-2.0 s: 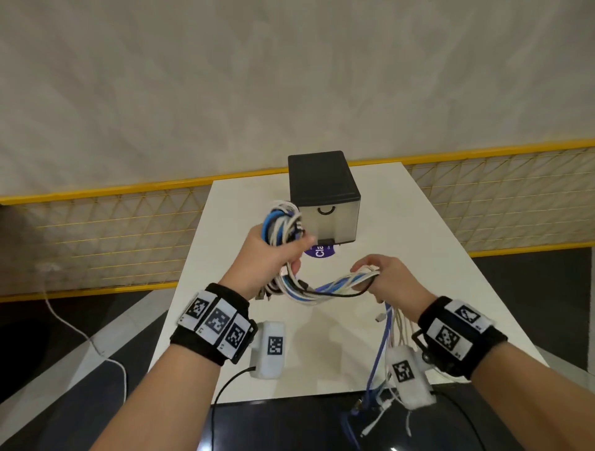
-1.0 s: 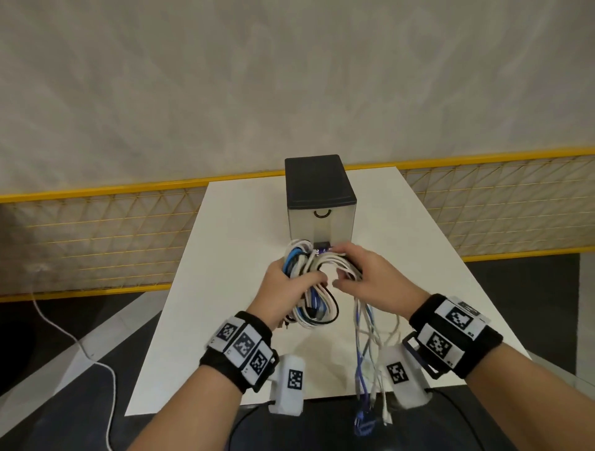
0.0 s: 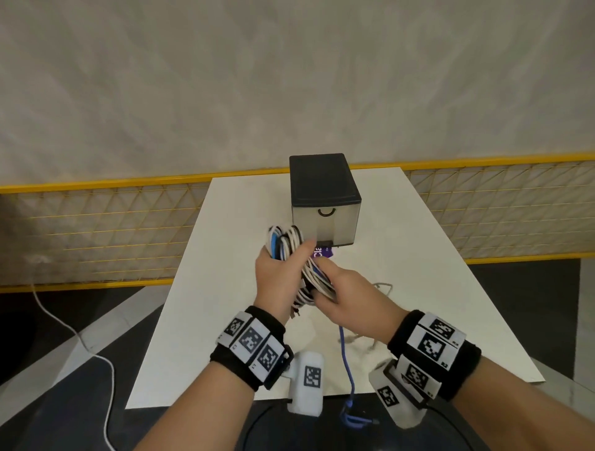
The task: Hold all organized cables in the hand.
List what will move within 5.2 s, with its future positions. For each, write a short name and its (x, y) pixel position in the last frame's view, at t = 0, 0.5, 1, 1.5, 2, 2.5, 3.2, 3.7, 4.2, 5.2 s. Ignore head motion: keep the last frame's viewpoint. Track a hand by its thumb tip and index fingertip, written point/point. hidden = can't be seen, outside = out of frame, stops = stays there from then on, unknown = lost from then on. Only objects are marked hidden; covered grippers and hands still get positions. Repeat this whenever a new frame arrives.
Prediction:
bundle of white, blue and black cables: (297, 266) (283, 229) (264, 234) (300, 277) (293, 273) (299, 261) (312, 260) (309, 250) (305, 249) (271, 255)
left hand: (315, 243)/(302, 242) (302, 210)/(280, 196) (291, 220)/(262, 204) (322, 279)/(312, 244) (305, 271)/(296, 252) (310, 258)/(298, 228) (328, 258)/(310, 235) (326, 242)/(307, 221) (328, 232)/(309, 209) (290, 246)/(284, 218)
right hand: (313, 291)/(304, 267) (299, 307)/(335, 225) (315, 300)/(317, 310) (317, 265)/(317, 271) (327, 277)/(309, 232) (337, 251)/(321, 243) (320, 239)/(314, 240) (323, 243)/(313, 251) (318, 264)/(306, 248) (337, 259)/(329, 257)

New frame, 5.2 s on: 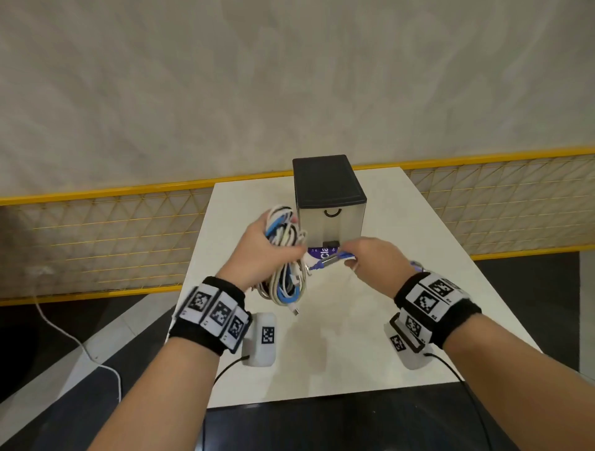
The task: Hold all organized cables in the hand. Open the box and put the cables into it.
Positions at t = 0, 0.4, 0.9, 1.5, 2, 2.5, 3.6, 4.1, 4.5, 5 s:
bundle of white, blue and black cables: (284, 256) (311, 269) (314, 272) (313, 254) (292, 244) (317, 210) (309, 211) (294, 176) (359, 194) (361, 223)
translucent box drawer with black handle: (332, 225) (332, 225) (332, 225) (332, 225) (332, 225) (332, 225) (340, 219) (354, 239) stops
left hand: (305, 246)/(297, 219) (340, 274)/(321, 229) (332, 272)/(325, 235) (336, 247)/(315, 226) (319, 247)/(302, 217) (328, 222)/(310, 187) (315, 226)/(311, 195) (296, 187)/(287, 176) (365, 204)/(351, 191) (362, 235)/(350, 234)
right hand: (349, 258)/(340, 256) (325, 254)/(319, 217) (332, 277)/(310, 206) (336, 238)/(323, 242) (328, 219)/(295, 225) (343, 228)/(354, 223) (336, 226)/(365, 218) (362, 226)/(378, 220) (379, 254)/(377, 225) (371, 251)/(364, 217)

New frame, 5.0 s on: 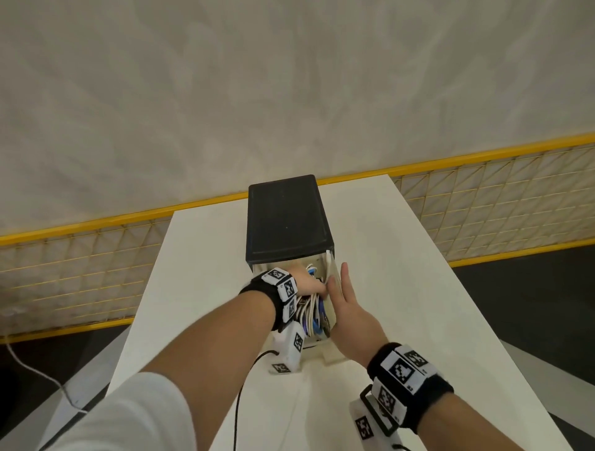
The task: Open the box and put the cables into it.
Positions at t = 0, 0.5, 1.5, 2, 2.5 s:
bundle of white, blue and black cables: (312, 303) (304, 293) (281, 290) stops
translucent box drawer with black handle: (316, 340) (316, 340) (296, 322) (288, 313) (293, 316)
left hand: (327, 295)/(313, 292) (323, 285)/(304, 286) (271, 250)/(279, 242) (252, 262)/(277, 244) (249, 265)/(275, 243)
right hand: (336, 323)/(327, 273) (345, 326)/(326, 277) (311, 346)/(300, 332) (303, 309)/(295, 313) (322, 320)/(297, 312)

